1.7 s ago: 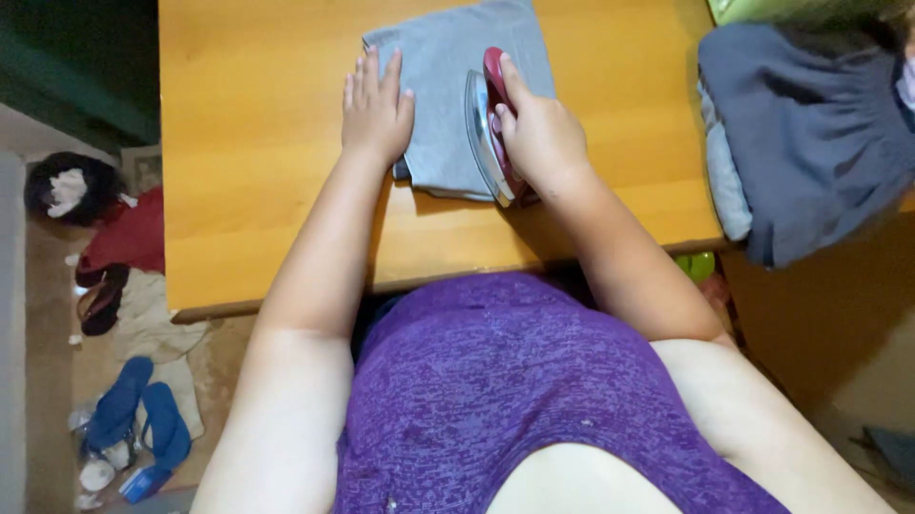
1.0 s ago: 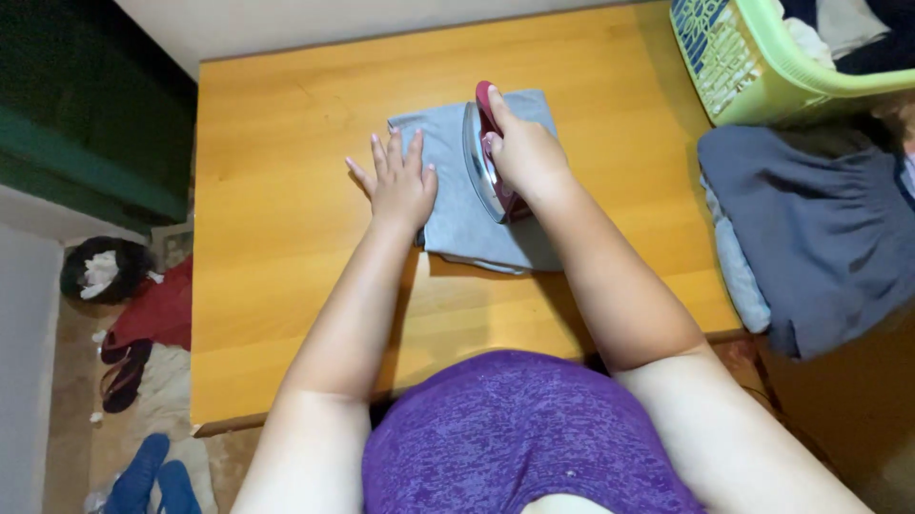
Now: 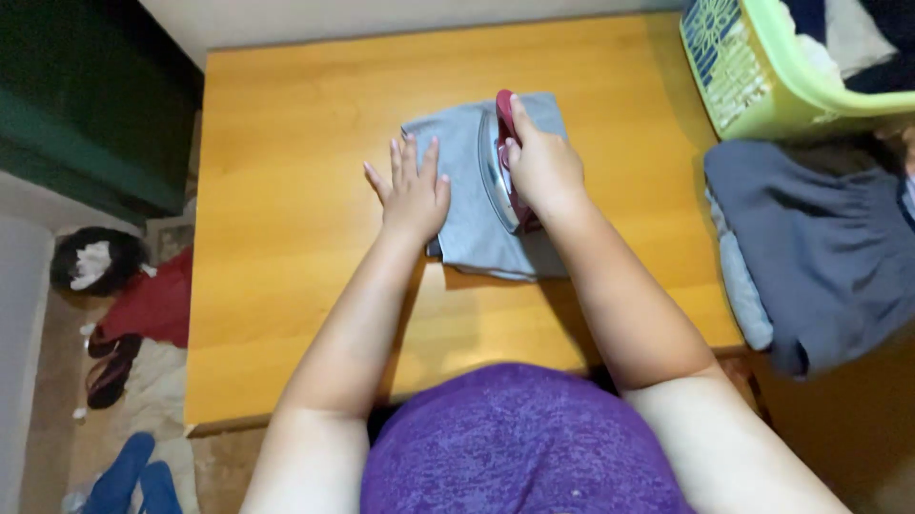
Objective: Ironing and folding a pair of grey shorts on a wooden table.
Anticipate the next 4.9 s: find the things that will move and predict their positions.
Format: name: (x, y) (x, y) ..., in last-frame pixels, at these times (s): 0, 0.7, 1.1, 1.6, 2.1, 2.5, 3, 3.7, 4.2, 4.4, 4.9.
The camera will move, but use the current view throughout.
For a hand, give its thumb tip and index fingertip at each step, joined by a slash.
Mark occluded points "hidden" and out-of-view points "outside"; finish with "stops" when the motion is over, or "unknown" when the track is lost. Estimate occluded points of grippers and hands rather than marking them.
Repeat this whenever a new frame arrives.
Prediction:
grey shorts: (486, 187) (486, 187) (486, 187) (499, 246) (498, 266) (519, 181) (517, 219) (513, 216) (513, 216) (532, 229) (526, 242)
red clothes iron: (508, 164) (524, 219) (646, 279) (739, 291) (735, 275) stops
left hand: (443, 179)/(429, 139) (444, 178)/(431, 141) (458, 199)/(426, 149) (558, 196)/(580, 177) (502, 178)/(506, 171) (441, 96)/(444, 94) (467, 308)/(471, 298) (484, 223)/(468, 180) (481, 223)/(469, 181) (485, 186)/(477, 150) (545, 141)/(554, 132)
right hand: (508, 142)/(514, 95) (528, 187)/(529, 137) (625, 224)/(636, 175) (646, 207)/(671, 170) (555, 258)/(562, 236) (609, 131)/(597, 106) (575, 287)/(564, 272) (550, 209)/(549, 170) (658, 228)/(698, 170) (587, 170)/(596, 136) (571, 160)/(573, 150)

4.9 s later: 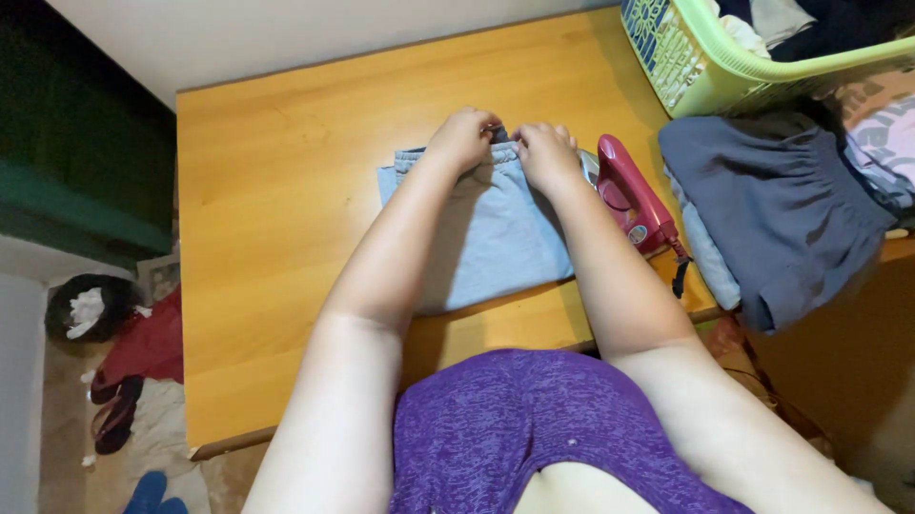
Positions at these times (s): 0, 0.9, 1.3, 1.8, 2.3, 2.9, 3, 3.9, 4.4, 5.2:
grey shorts: (479, 228) (489, 231) (487, 233) (464, 210) (427, 211) stops
red clothes iron: (628, 200) (628, 200) (628, 200) (628, 200) (628, 200) (569, 199) (548, 206) (475, 201) (454, 178) (486, 244)
left hand: (488, 132)/(497, 123) (499, 170)/(505, 149) (469, 175)/(463, 152) (407, 153)/(391, 147) (466, 194)/(448, 153) (455, 204)/(443, 155) (453, 207)/(451, 159) (455, 210)/(450, 153) (446, 194)/(441, 135) (444, 198)/(430, 139)
right hand: (514, 146)/(515, 137) (513, 136)/(509, 124) (502, 170)/(514, 152) (499, 153)/(523, 124) (476, 180)/(492, 127) (600, 187)/(617, 168) (584, 193)/(603, 180) (520, 193)/(525, 135) (536, 182)/(543, 131) (555, 214)/(548, 165)

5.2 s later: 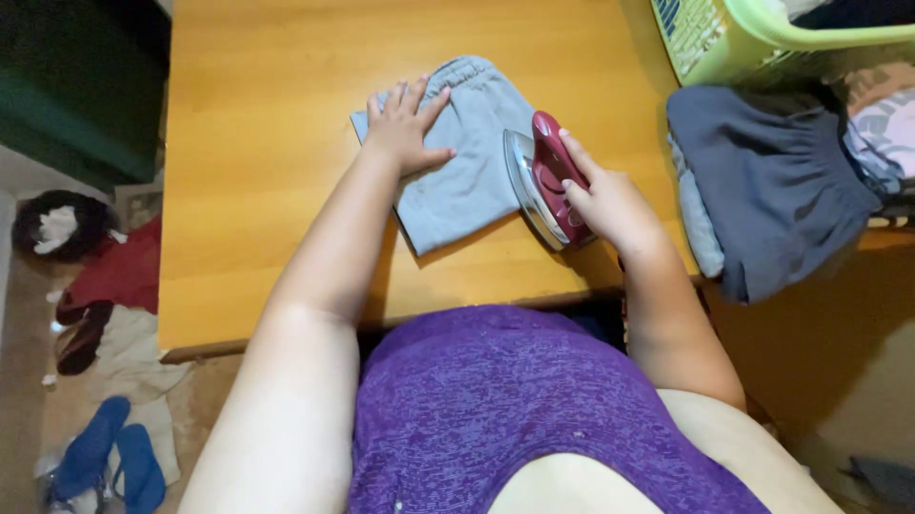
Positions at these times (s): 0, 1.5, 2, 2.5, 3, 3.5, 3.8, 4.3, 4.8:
red clothes iron: (546, 183) (484, 167) (458, 100) (467, 157) (463, 177) (435, 122) (435, 145) (419, 154) (394, 147)
left hand: (452, 155)/(444, 89) (398, 121)/(389, 81) (403, 135)/(396, 93) (408, 142)/(398, 104) (361, 111)/(350, 79) (403, 183)/(392, 146) (398, 179)/(388, 145) (364, 134)/(358, 97) (377, 164)/(374, 143)
right hand: (567, 184)/(567, 131) (517, 173)/(520, 123) (480, 104)/(485, 52) (484, 143)/(484, 91) (491, 170)/(489, 118) (455, 125)/(457, 73) (456, 152)/(456, 102) (461, 176)/(461, 124) (416, 144)/(414, 94)

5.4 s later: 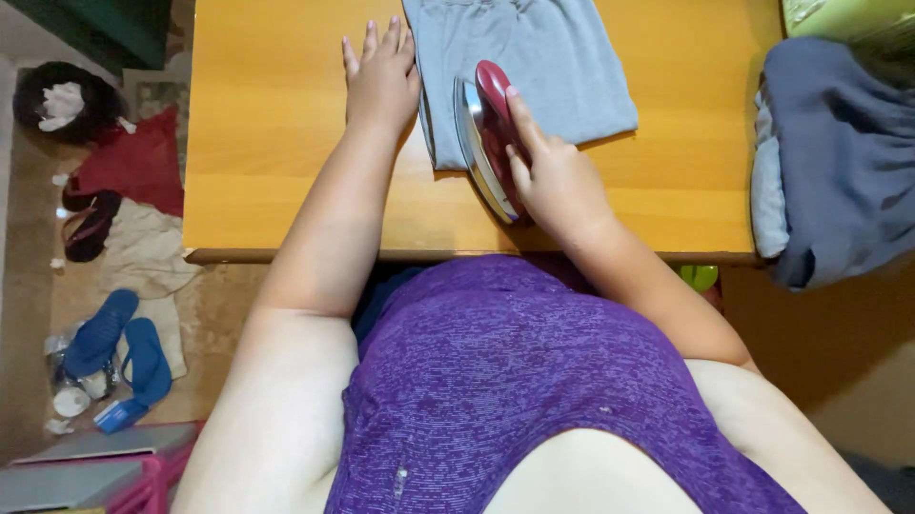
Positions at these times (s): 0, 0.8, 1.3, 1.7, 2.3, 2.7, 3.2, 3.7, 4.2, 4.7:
grey shorts: (515, 69) (515, 69) (545, 105) (542, 154) (543, 98) stops
red clothes iron: (492, 144) (469, 119) (604, 201) (762, 222) (681, 140) (605, 84) (604, 31) (592, 117) (597, 28) (617, 137)
left hand: (411, 65)/(409, 34) (420, 94)/(411, 56) (473, 159)/(485, 117) (531, 215)/(510, 205) (555, 139)/(529, 69) (503, 105)/(488, 40) (513, 119)/(494, 53) (502, 104)/(495, 40) (509, 117)/(491, 52) (495, 97)/(477, 36)
right hand: (510, 155)/(512, 89) (486, 122)/(494, 51) (635, 198)/(650, 156) (792, 241)/(783, 226) (716, 141)/(769, 86) (627, 78)/(649, 14) (622, 23)/outside (610, 120)/(629, 56) (619, 15)/outside (632, 148)/(650, 86)

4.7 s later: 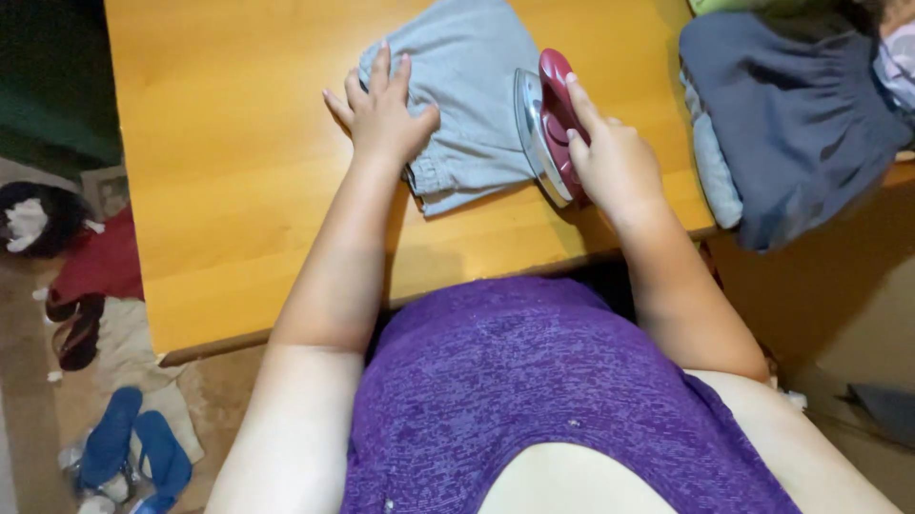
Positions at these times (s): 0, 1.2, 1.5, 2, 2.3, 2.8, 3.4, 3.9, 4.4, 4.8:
red clothes iron: (552, 131) (518, 102) (523, 124) (503, 38) (492, 68) (477, 120) (464, 66) (470, 151) (438, 71) (454, 121)
left hand: (434, 115)/(406, 62) (431, 125)/(392, 58) (428, 118)/(389, 50) (438, 145)/(396, 80) (415, 115)/(394, 72) (407, 103)/(383, 55) (406, 115)/(395, 72) (394, 96)/(383, 55) (410, 135)/(393, 89) (399, 120)/(383, 76)
right hand: (568, 139)/(571, 79) (528, 107)/(531, 50) (537, 127)/(543, 68) (514, 22)/outside (509, 56)/outside (493, 121)/(499, 65) (475, 52)/outside (488, 157)/(483, 101) (451, 59)/outside (466, 118)/(460, 60)

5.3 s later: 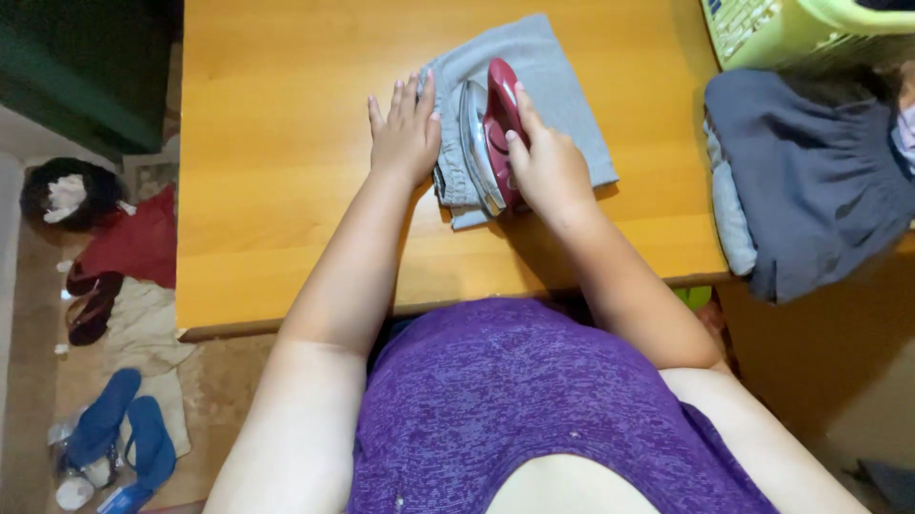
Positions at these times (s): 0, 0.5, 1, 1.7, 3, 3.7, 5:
grey shorts: (518, 124) (518, 124) (518, 124) (518, 124) (498, 101) (491, 155) (498, 175)
red clothes iron: (492, 140) (483, 100) (513, 195) (491, 88) (509, 149) (512, 132) (532, 104)
left hand: (434, 115)/(428, 73) (440, 131)/(424, 86) (442, 123)/(418, 77) (448, 144)/(424, 87) (440, 129)/(408, 77) (448, 162)/(441, 105) (453, 173)/(449, 116)
right hand: (511, 134)/(522, 79) (500, 98)/(499, 38) (536, 200)/(524, 142) (505, 86)/(505, 26) (531, 152)/(524, 98) (523, 129)/(532, 78) (546, 96)/(556, 45)

